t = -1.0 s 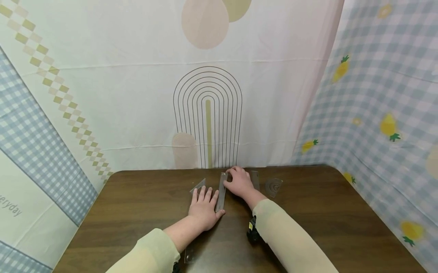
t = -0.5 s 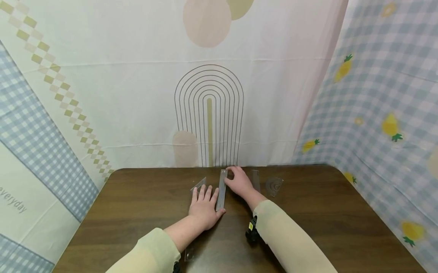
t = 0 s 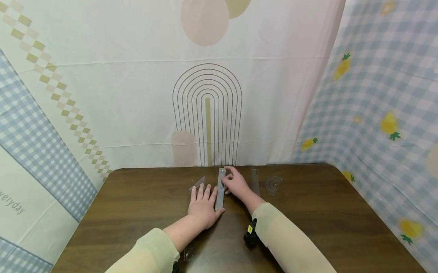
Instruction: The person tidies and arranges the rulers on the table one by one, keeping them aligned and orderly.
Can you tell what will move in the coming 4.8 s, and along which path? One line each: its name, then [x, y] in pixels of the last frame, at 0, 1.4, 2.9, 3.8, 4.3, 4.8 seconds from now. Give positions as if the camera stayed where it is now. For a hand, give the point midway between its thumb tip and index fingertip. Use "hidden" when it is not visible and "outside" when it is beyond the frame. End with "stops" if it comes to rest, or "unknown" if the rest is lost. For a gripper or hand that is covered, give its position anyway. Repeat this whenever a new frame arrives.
clear straight ruler: [220, 190] [220, 189] [219, 193] [217, 200] [216, 204] [214, 212]
right hand: [224, 172] [225, 172] [223, 176] [222, 182] [221, 186] [219, 192]

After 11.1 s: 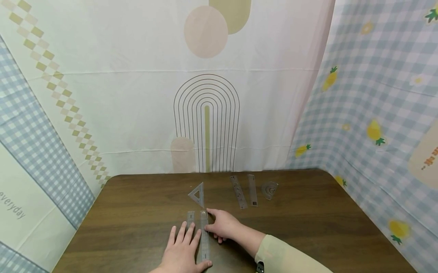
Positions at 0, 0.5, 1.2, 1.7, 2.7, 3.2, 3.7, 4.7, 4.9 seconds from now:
left hand: [209, 246] [209, 245] [210, 238] [213, 230] unknown
right hand: [206, 219] [207, 218] [209, 215] [217, 213] [231, 211] [236, 208] [242, 204] [245, 197] [245, 196]

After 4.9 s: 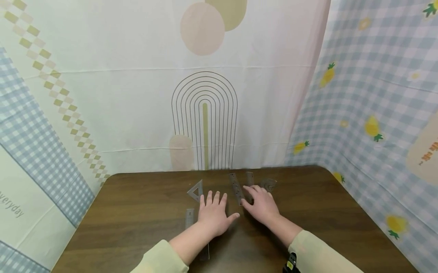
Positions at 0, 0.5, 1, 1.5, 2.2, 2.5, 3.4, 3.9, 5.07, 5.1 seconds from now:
right hand: [244, 193] [245, 188] [243, 186] [241, 184] [239, 179] [239, 177] stops

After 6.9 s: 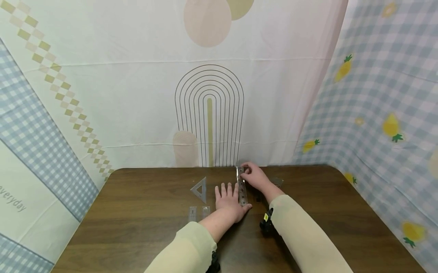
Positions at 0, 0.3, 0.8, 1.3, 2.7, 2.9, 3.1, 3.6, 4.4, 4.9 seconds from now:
clear stencil ruler: [242, 186] [242, 186] [242, 185] [242, 188] [238, 189] [237, 191] [235, 194] [233, 199] [231, 210] [229, 216]
right hand: [243, 170] [243, 169] [245, 169] [245, 171] [243, 172] [241, 173] [239, 175] [237, 180] [234, 190] [232, 194]

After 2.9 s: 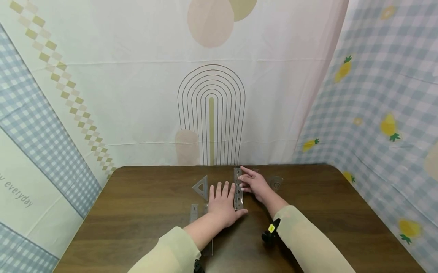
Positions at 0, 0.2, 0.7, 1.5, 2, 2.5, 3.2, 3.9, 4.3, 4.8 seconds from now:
clear stencil ruler: [238, 189] [237, 191] [234, 197] [232, 207] [230, 213] [227, 219] [225, 223] [223, 226] stops
right hand: [242, 171] [240, 173] [238, 178] [235, 187] [233, 192] [229, 197] [226, 201] [224, 205] [223, 207] [223, 208]

